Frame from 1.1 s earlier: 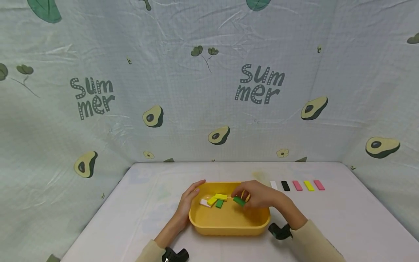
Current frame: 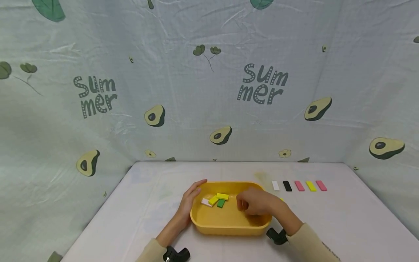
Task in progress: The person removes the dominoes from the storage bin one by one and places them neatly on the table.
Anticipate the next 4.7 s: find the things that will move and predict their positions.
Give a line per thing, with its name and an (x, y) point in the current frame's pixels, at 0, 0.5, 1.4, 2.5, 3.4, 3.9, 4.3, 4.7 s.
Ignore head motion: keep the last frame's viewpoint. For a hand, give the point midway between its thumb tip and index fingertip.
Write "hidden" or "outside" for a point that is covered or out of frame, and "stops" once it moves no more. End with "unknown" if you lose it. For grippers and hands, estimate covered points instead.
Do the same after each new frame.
green domino: hidden (245, 206) (243, 193) (294, 191) (294, 201) stops
right hand: (241, 212) (242, 208) (238, 195) (288, 193) (289, 203) stops

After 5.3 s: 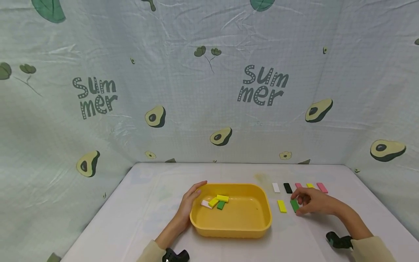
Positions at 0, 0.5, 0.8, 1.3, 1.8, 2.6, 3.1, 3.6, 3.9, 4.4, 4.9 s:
yellow domino: (223, 198) (223, 198) (223, 198) (223, 198) (223, 198) (223, 198) (223, 198) (224, 200) (223, 202) (224, 202) (229, 203)
right hand: (291, 206) (292, 205) (290, 202) (284, 195) (273, 193) (233, 190) (223, 195) (224, 203) (222, 204) (222, 203) (224, 206)

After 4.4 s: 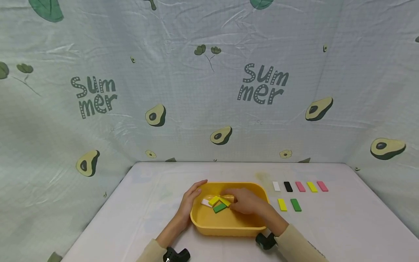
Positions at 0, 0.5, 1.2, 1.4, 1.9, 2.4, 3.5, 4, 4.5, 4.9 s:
yellow domino: (225, 201) (230, 202) (229, 204) (229, 204) (229, 205) (229, 204) (233, 194) (238, 187) (249, 180) (269, 181)
right hand: (223, 202) (225, 205) (225, 207) (226, 207) (226, 208) (226, 208) (230, 197) (235, 191) (247, 184) (265, 184)

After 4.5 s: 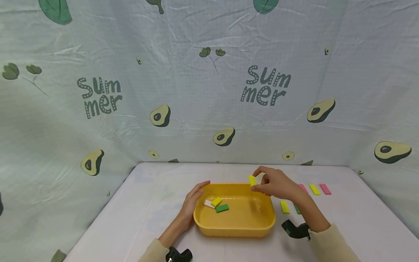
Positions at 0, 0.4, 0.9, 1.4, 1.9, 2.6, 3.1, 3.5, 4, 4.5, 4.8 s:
yellow domino: (253, 180) (272, 182) (297, 186) (309, 197) (311, 204) (311, 208) stops
right hand: (250, 184) (269, 185) (294, 189) (306, 199) (308, 205) stops

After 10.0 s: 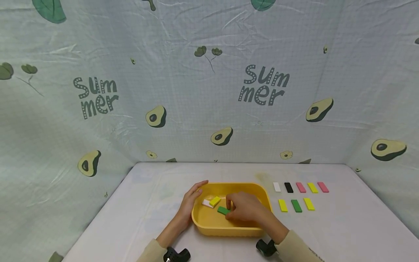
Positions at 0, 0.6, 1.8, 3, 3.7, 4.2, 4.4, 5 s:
green domino: (224, 211) (226, 212) (227, 213) (243, 196) (281, 187) (304, 188) (312, 190) (319, 197)
right hand: (224, 213) (222, 214) (223, 216) (239, 199) (276, 190) (300, 191) (308, 192) (315, 198)

